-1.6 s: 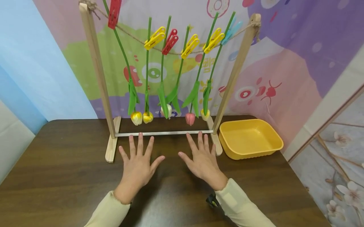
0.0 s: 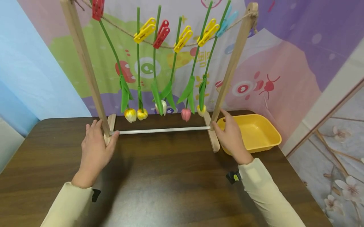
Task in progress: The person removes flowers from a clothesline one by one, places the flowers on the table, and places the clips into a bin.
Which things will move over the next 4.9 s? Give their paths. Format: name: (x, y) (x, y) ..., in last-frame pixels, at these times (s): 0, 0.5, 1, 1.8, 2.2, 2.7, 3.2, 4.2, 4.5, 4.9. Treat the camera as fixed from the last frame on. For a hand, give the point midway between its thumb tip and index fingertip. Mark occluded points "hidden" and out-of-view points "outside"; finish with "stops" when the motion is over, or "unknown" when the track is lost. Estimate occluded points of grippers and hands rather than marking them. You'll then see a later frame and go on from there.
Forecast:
left hand: (111, 124) (99, 113) (105, 105) (108, 112) (108, 112) (108, 113) (107, 110) (108, 114) (106, 115) (104, 127)
right hand: (214, 116) (219, 101) (215, 98) (215, 99) (215, 99) (216, 101) (215, 101) (215, 101) (215, 101) (217, 109)

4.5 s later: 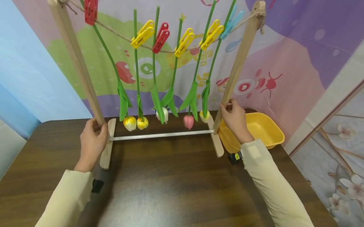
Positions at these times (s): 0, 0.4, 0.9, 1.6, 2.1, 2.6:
left hand: (106, 120) (104, 132) (110, 135) (113, 124) (110, 107) (107, 89)
right hand: (219, 104) (221, 113) (214, 123) (196, 126) (180, 118) (161, 105)

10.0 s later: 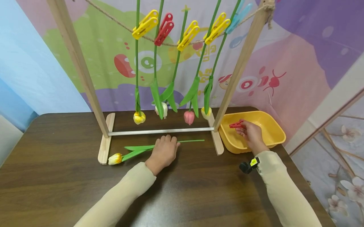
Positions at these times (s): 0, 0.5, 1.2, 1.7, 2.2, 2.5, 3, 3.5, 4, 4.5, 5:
red clothespin: (237, 125) (230, 128) (230, 131) (229, 132) (229, 131) (230, 132) (229, 132) (229, 132) hidden hidden hidden
left hand: (175, 143) (176, 145) (173, 146) (173, 145) (173, 145) (173, 146) (171, 146) (164, 146) (151, 144) (136, 137) (127, 112)
right hand: (235, 120) (227, 124) (224, 129) (224, 130) (224, 131) (225, 131) (226, 124) (219, 123) (205, 130) (190, 124) (176, 103)

